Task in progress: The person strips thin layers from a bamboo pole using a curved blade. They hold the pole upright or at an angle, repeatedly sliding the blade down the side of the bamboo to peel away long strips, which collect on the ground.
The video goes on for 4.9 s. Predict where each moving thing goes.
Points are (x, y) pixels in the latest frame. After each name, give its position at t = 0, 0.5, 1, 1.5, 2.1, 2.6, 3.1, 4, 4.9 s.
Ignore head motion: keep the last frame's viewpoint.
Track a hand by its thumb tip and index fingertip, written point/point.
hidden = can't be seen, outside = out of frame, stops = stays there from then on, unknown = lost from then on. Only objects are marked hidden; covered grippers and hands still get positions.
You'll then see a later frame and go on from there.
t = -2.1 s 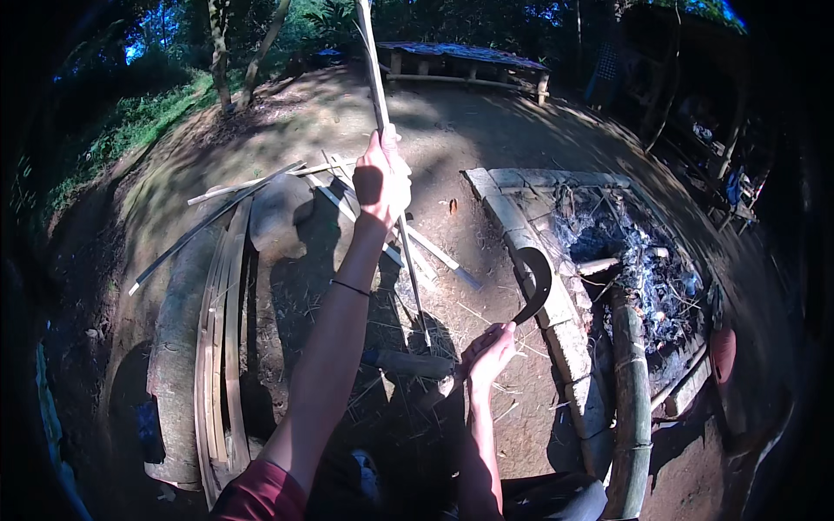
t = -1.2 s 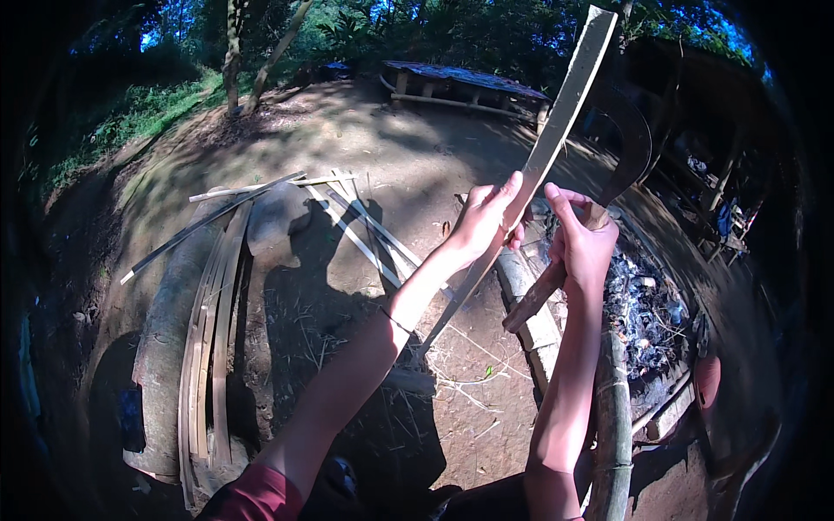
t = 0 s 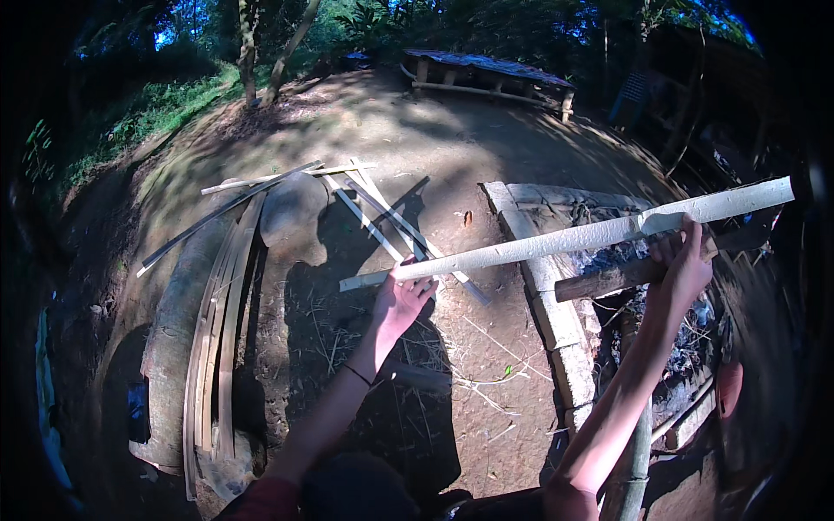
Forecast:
long bamboo strip: (573, 240) (369, 186) (358, 158) (377, 160) (367, 180) (341, 183) (338, 198) (364, 207) (380, 226)
curved sickle with wooden handle: (691, 254) (592, 281) (630, 283) (558, 223) (445, 300) (366, 321) (368, 319) (396, 345) (385, 334)
left hand: (394, 266)/(412, 260) (256, 137)/(285, 148) (359, 87)/(367, 135) (389, 106)/(396, 153) (389, 103)/(392, 131) (355, 96)/(358, 136) (347, 106)/(356, 138) (364, 96)/(371, 146) (374, 99)/(369, 155)
right hand: (690, 213)/(685, 228) (591, 254)/(589, 260) (646, 245)/(641, 256) (560, 200)/(541, 225) (440, 300)/(421, 314) (355, 328)/(348, 337) (354, 327)/(345, 334) (389, 347)/(381, 359) (373, 343)/(368, 342)

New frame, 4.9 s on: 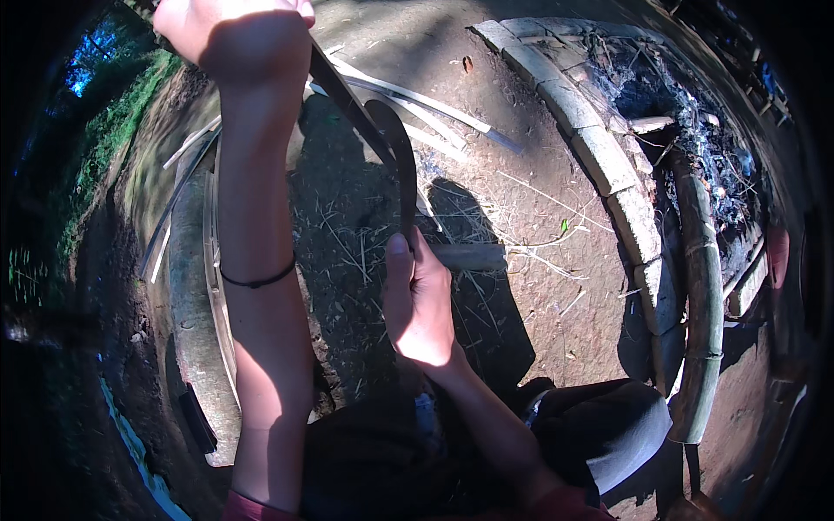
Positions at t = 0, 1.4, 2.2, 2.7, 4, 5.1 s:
long bamboo strip: (319, 68) (333, 71) (293, 88) (309, 83) (308, 89) (298, 90)
curved sickle with wooden handle: (407, 228) (425, 251) (406, 252) (416, 253) (417, 257) (430, 262)
right hand: (392, 247)/(387, 247) (413, 257)/(413, 268) (397, 259)/(398, 273) (403, 260)/(401, 270) (402, 266)/(400, 274) (424, 266)/(422, 271)

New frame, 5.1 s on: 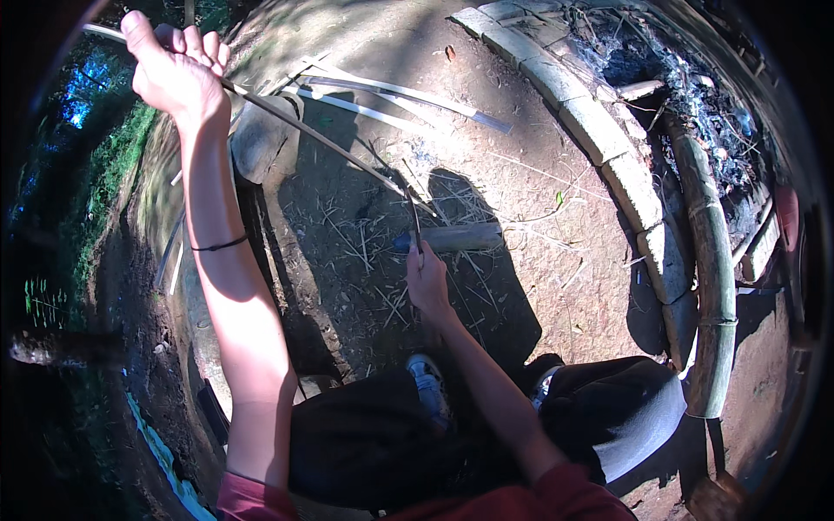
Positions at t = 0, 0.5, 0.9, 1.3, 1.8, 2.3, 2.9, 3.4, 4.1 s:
long bamboo strip: (254, 100) (290, 83) (288, 94) (283, 108) (280, 108) (290, 110) (282, 106) (273, 117) (275, 117)
curved sickle with wooden handle: (418, 242) (411, 236) (421, 260) (411, 269) (420, 260) (449, 275) (430, 260) (413, 250) (417, 254)
left hand: (126, 21)/(187, 34) (299, 44)/(316, 67) (245, 31)/(274, 82) (247, 54)/(274, 95) (249, 51)/(275, 90) (255, 50)/(282, 83) (244, 58)/(272, 89) (229, 58)/(254, 89) (237, 69)/(248, 88)
right hand: (412, 246)/(413, 252) (404, 244)/(402, 249) (412, 267)/(414, 278) (402, 273)/(406, 282) (409, 275)/(410, 281) (442, 283)/(442, 289) (419, 275)/(415, 282) (405, 260)/(403, 264) (405, 266)/(403, 276)

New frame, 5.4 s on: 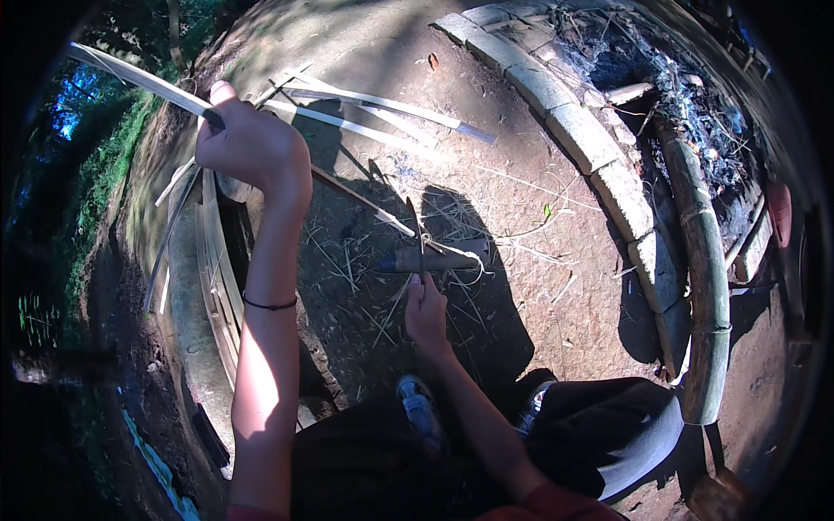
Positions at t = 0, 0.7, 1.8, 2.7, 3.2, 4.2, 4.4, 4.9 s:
long bamboo strip: (261, 143) (265, 139) (297, 132) (295, 115) (296, 114) (287, 132) (297, 135) (293, 147)
curved sickle with wooden handle: (422, 271) (438, 286) (446, 313) (420, 280) (407, 265) (401, 271) (400, 273) (409, 276)
left hand: (212, 84)/(243, 117) (221, 77)/(245, 111) (240, 72)/(263, 97) (261, 59)/(309, 100) (283, 42)/(317, 119) (269, 57)/(275, 126) (270, 64)/(269, 132) (281, 75)/(274, 135)
right hand: (416, 278)/(414, 280) (430, 291)/(432, 299) (443, 320)/(445, 327) (404, 286)/(404, 296) (401, 272)/(396, 275) (391, 280)/(395, 286) (388, 283)/(390, 290) (400, 279)/(402, 286)

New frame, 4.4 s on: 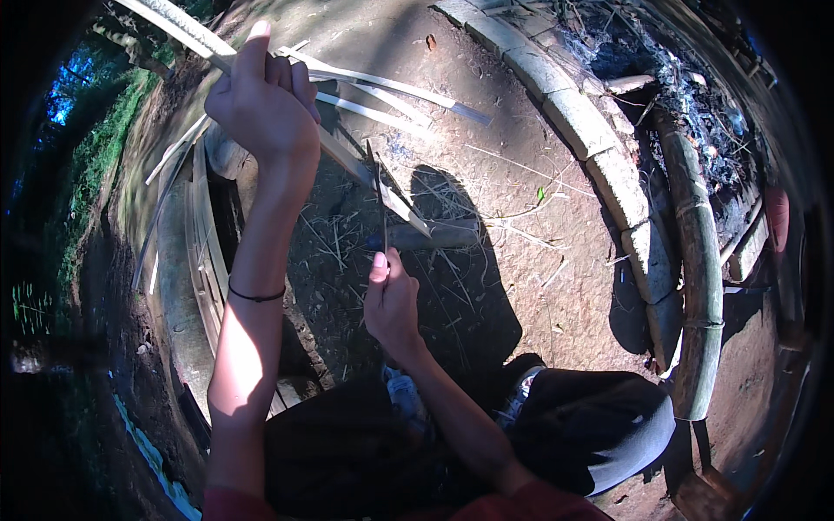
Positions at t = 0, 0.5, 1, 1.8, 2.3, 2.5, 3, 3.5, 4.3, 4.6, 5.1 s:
long bamboo strip: (280, 104) (276, 116) (271, 113) (269, 105) (254, 112) (266, 103) (263, 91) (266, 94) (288, 97) (259, 106) (262, 109)
curved sickle with wooden handle: (386, 250) (394, 253) (385, 262) (390, 266) (373, 263) (396, 262) (420, 257) (384, 264) (388, 257) (381, 249) (377, 251)
left hand: (256, 36)/(253, 101) (267, 47)/(257, 104) (260, 43)/(245, 102) (257, 51)/(248, 94) (244, 62)/(239, 95) (254, 54)/(260, 65) (215, 50)/(258, 69) (208, 56)/(250, 75) (218, 46)/(262, 76) (204, 70)/(248, 85) (203, 69)/(252, 84)
right hand: (372, 259)/(375, 267) (385, 256)/(388, 264) (372, 267)/(377, 270) (376, 272)/(377, 284) (359, 277)/(361, 288) (389, 274)/(386, 288) (414, 261)/(400, 285) (373, 275)/(369, 285) (376, 267)/(369, 279) (371, 261)/(372, 270) (368, 264)/(363, 273)

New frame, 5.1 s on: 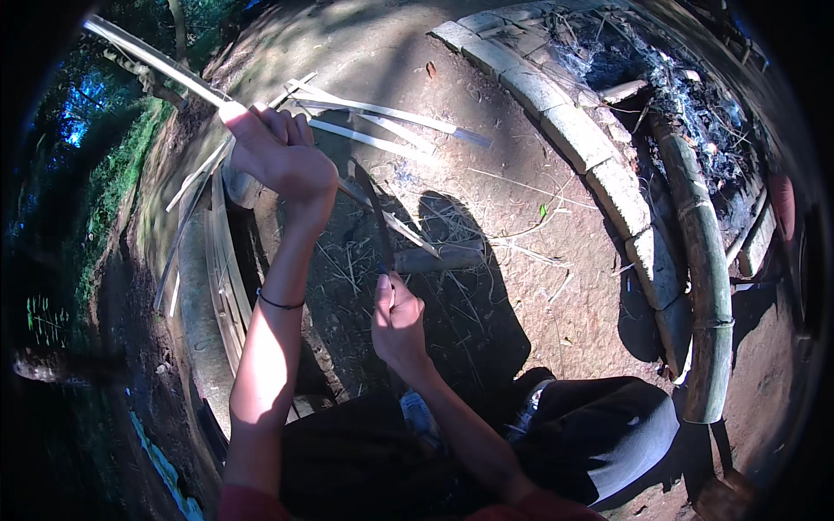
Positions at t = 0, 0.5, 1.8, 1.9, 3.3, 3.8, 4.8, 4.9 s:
long bamboo strip: (280, 143) (288, 140) (291, 139) (279, 146) (267, 158) (276, 158) (255, 163) (252, 168)
left hand: (228, 110)/(270, 122) (230, 105)/(271, 122) (226, 114)/(276, 143) (217, 114)/(265, 139) (209, 132)/(240, 148) (214, 131)/(255, 151) (193, 138)/(236, 156) (192, 146)/(232, 164)
right hand: (381, 280)/(378, 289) (388, 277)/(387, 292) (394, 280)/(396, 297) (395, 279)/(397, 298) (394, 278)/(387, 306) (391, 291)/(391, 308) (386, 284)/(387, 303) (389, 283)/(384, 308)

